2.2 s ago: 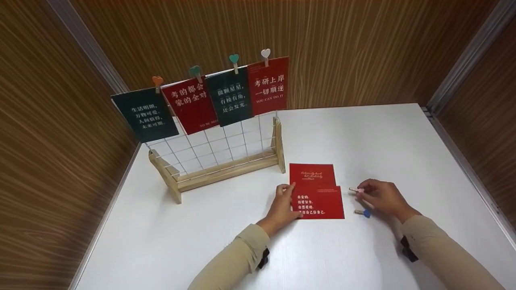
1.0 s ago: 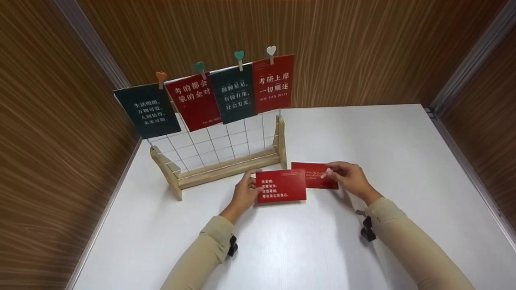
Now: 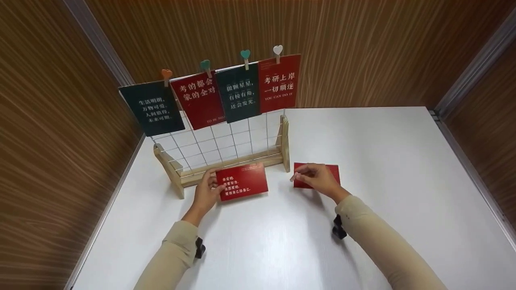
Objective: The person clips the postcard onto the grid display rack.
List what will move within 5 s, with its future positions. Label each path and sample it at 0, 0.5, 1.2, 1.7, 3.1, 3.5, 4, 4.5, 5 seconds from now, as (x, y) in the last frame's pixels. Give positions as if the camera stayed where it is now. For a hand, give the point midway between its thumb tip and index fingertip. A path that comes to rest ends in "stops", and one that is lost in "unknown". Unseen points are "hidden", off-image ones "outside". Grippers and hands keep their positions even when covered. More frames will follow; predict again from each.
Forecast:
red postcard with white Chinese text: (241, 182) (227, 181) (213, 174) (205, 166) (200, 154) (199, 153) stops
pink heart clothespin: (295, 176) (280, 179) (260, 174) (247, 163) (223, 133) (219, 132) stops
left hand: (228, 175) (214, 175) (198, 169) (189, 161) (184, 149) stops
right hand: (299, 173) (285, 176) (264, 171) (251, 159) (229, 129) (227, 127) (224, 129) (224, 128) (229, 131)

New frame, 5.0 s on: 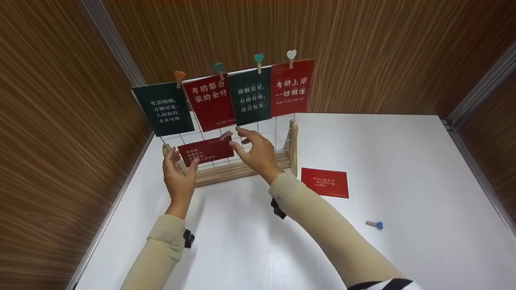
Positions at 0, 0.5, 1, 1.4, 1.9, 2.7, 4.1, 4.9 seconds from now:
left hand: (190, 151) (199, 160) (227, 165) (249, 168) (274, 171) (299, 176) (310, 183) (309, 183)
right hand: (238, 134) (250, 143) (268, 154) (285, 160) (311, 166) (352, 176) (377, 217) (379, 225)

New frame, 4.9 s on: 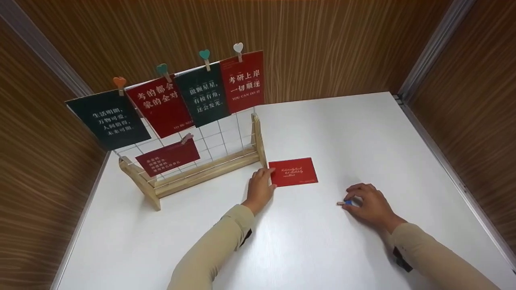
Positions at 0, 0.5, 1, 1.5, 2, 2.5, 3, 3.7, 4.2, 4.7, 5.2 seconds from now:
red postcard with cursive script: (293, 172) (295, 182) (296, 188) (295, 187) (292, 184) (279, 184) (260, 179) (237, 167) (234, 156) (230, 147) (228, 144)
blue heart clothespin: (345, 203) (343, 200) (342, 198) (340, 194) (328, 185) (307, 175) (289, 169) (271, 160) (260, 142) (252, 127) (246, 120)
left hand: (279, 174) (279, 181) (280, 183) (282, 181) (276, 181) (264, 179) (244, 175) (222, 166) (218, 156) (215, 147) (212, 143)
right hand: (348, 202) (347, 199) (345, 198) (344, 195) (332, 184) (311, 172) (294, 165) (278, 156) (269, 139) (262, 122) (256, 115)

